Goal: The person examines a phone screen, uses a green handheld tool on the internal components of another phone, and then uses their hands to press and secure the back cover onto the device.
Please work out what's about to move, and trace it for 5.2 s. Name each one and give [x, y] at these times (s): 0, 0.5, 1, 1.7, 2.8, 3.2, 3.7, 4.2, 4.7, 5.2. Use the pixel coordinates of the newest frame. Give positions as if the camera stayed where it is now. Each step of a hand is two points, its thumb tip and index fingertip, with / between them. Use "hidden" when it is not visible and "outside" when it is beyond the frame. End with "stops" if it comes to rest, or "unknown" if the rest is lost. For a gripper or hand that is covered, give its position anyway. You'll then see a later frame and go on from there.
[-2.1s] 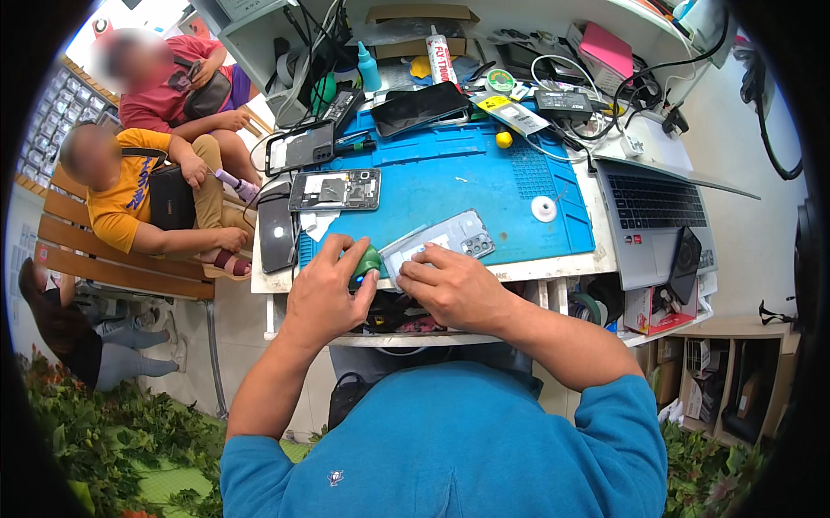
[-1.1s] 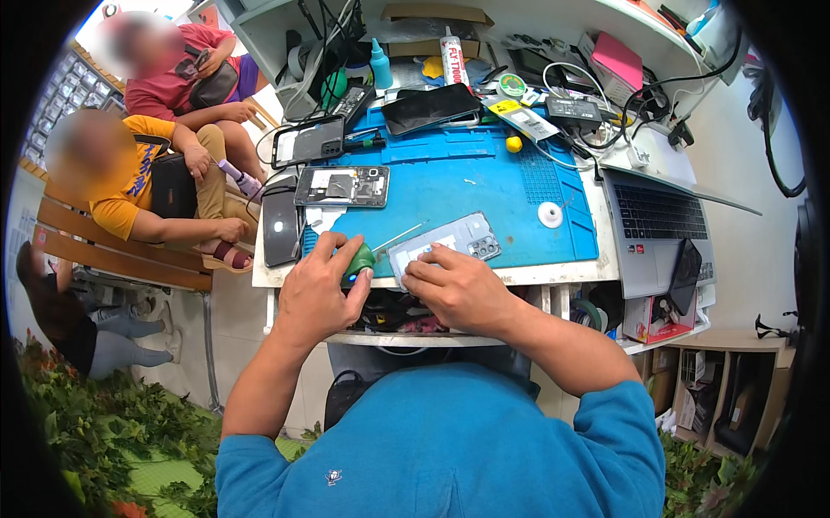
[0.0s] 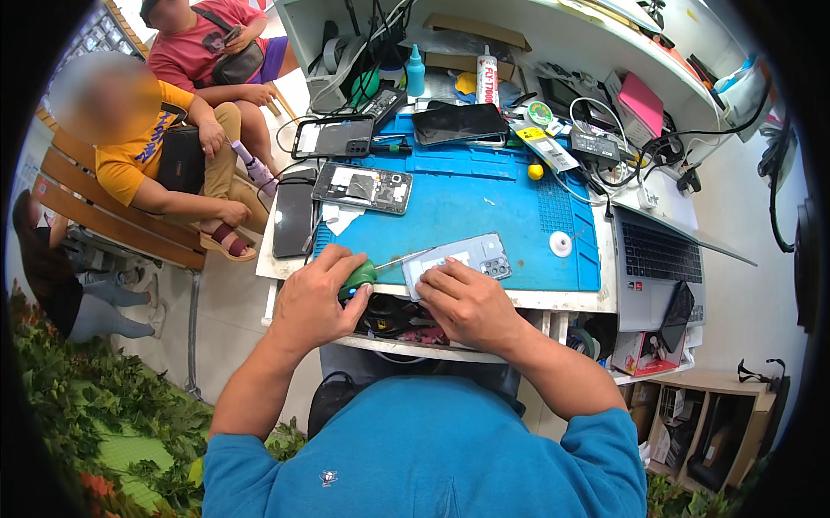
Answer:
green rotary tool with metal rod: hidden [364, 278] [371, 277] [377, 274] [338, 254] [370, 268] [389, 292] [346, 284] stops
right hand: [428, 308]/[421, 287] [432, 305]/[422, 286] [438, 302]/[429, 271] [445, 298]/[433, 267] [444, 300]/[433, 268] [445, 297]/[435, 270] [443, 298]/[438, 279] [443, 300]/[436, 291] [439, 308]/[438, 298] [440, 308]/[440, 298]

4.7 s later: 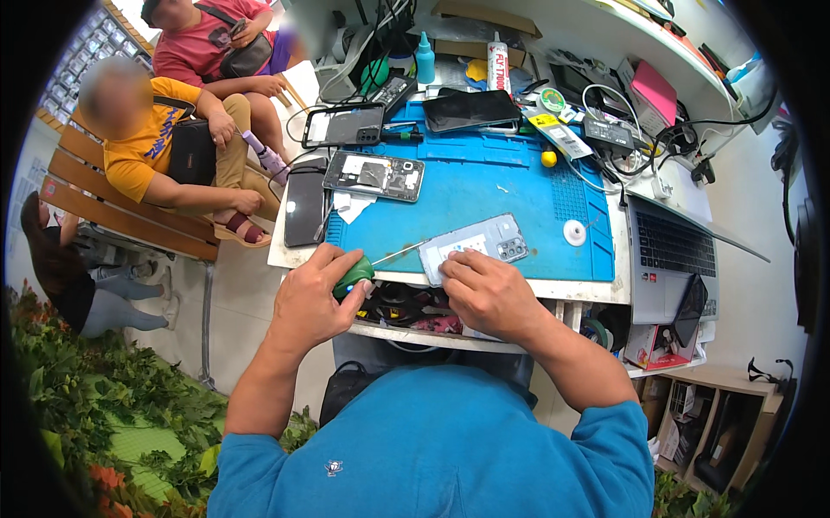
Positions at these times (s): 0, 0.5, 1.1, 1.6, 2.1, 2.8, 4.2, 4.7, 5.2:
green rotary tool with metal rod: [357, 272] [355, 275] [367, 270] [371, 274] [372, 276] [372, 270] [361, 234] [371, 229] [371, 234]
left hand: [365, 286]/[360, 258] [361, 285]/[356, 255] [372, 283]/[366, 254] [380, 288]/[374, 260] [380, 291]/[374, 260] [377, 288]/[366, 259] [357, 256]/[338, 178] [367, 254]/[342, 177] [368, 261]/[345, 184]
right hand: [452, 297]/[451, 286] [452, 296]/[452, 286] [465, 292]/[460, 286] [469, 286]/[462, 279] [470, 285]/[450, 266] [470, 288]/[452, 267] [464, 290]/[444, 268] [471, 286]/[453, 266] [472, 286]/[452, 265]

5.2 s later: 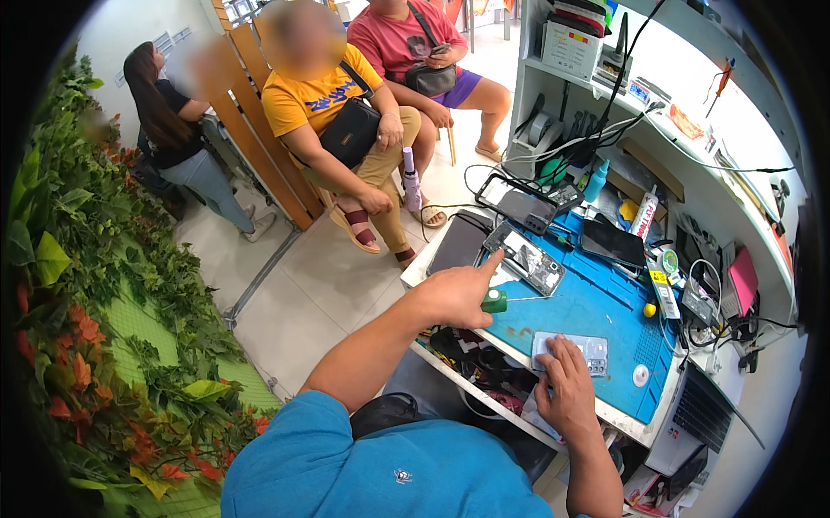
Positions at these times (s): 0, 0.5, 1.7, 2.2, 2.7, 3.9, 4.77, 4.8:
green rotary tool with metal rod: [494, 302] [494, 304] [481, 296] [480, 287] [479, 289] [480, 298] [491, 269] [492, 269]
left hand: [482, 322]/[493, 249] [481, 324]/[498, 251] [471, 313]/[500, 240] [480, 306]/[491, 233] [480, 306]/[488, 237] [489, 317]/[483, 239] [496, 296]/[487, 237] [498, 297]/[488, 240]

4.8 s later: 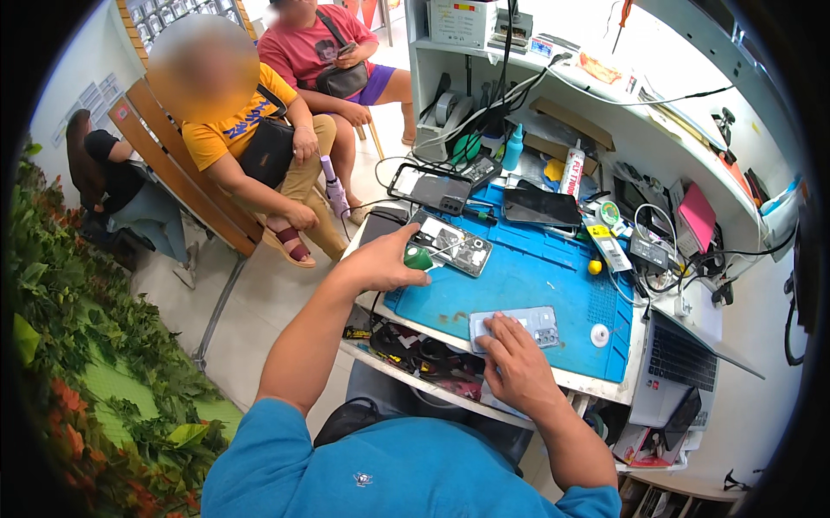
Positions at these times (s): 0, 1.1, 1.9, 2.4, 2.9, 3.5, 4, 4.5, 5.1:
green rotary tool with metal rod: [418, 259] [421, 281] [425, 318] [449, 311] [475, 302] [486, 302] [486, 306] [481, 308] [479, 308]
left hand: [427, 286]/[411, 230] [428, 282]/[424, 265] [427, 331]/[431, 308] [450, 325]/[453, 303] [473, 316]/[478, 294] [484, 315]/[487, 294] [488, 317]/[490, 297] [481, 319]/[485, 298] [480, 319]/[483, 296]
right hand: [491, 362]/[480, 339] [482, 365]/[473, 339] [476, 370]/[473, 341] [474, 371]/[471, 342] [474, 370]/[471, 341] [475, 368]/[472, 340] [473, 371]/[472, 340] [470, 375]/[471, 337] [469, 380]/[470, 339]

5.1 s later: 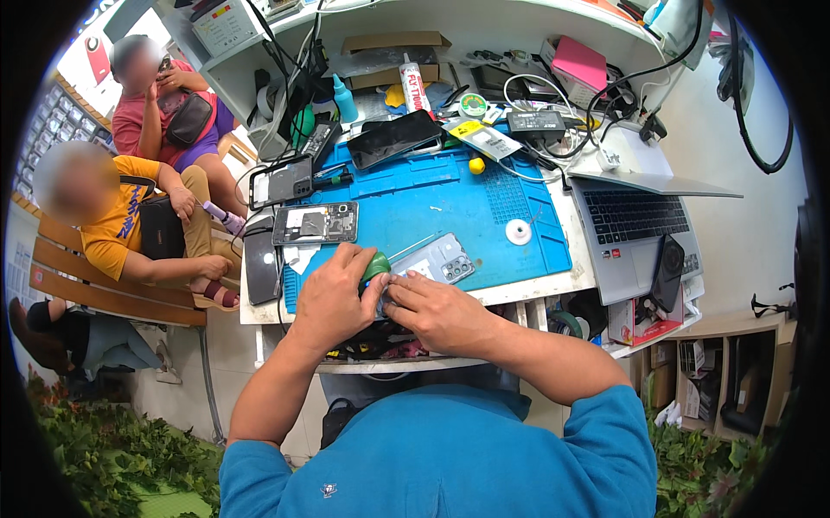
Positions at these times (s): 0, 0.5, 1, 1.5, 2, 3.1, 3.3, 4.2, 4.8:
green rotary tool with metal rod: [376, 268] [373, 269] [368, 274] [339, 291] [356, 276] [335, 285] [341, 281] [310, 325] [315, 322]
light blue phone back cover: [424, 271] [423, 271] [424, 273] [422, 272] [422, 271] [422, 269] [421, 271] [416, 277] [396, 307]
left hand: [382, 279]/[374, 255] [380, 280]/[373, 255] [375, 284]/[369, 261] [350, 299]/[343, 280] [365, 286]/[357, 265] [343, 294]/[336, 271] [349, 290]/[343, 267] [319, 331]/[310, 311] [323, 327]/[313, 309]
right hand: [412, 339]/[386, 301] [410, 330]/[387, 300] [411, 324]/[388, 301] [411, 324]/[388, 302] [413, 324]/[389, 301] [414, 319]/[390, 301] [411, 320]/[388, 300] [408, 311]/[395, 260] [377, 331]/[398, 279]

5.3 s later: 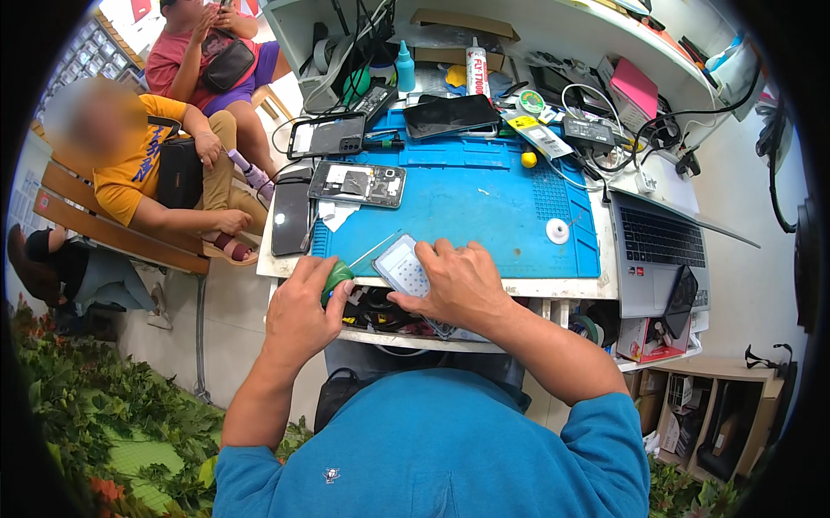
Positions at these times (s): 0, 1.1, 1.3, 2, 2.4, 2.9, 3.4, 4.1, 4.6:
green rotary tool with metal rod: [337, 278] [336, 270] [337, 274] [341, 278] [347, 275] [351, 264] [351, 268] [354, 265] [349, 259]
light blue phone back cover: [421, 282] [421, 281] [427, 282] [441, 274] [411, 278] [407, 279] [404, 279] [413, 280] [458, 268]
left hand: [345, 286]/[336, 264] [345, 279]/[335, 258] [344, 282]/[335, 260] [350, 286]/[339, 264] [354, 282]/[345, 260] [358, 270]/[348, 249] [360, 277]/[348, 255] [358, 273]/[352, 251] [358, 268]/[352, 246]
right hand: [398, 298]/[422, 250] [397, 294]/[428, 251] [410, 272]/[439, 248] [476, 292]/[441, 267] [419, 311]/[407, 276] [416, 305]/[406, 274] [413, 304]/[404, 273] [427, 304]/[413, 275] [486, 303]/[456, 272]

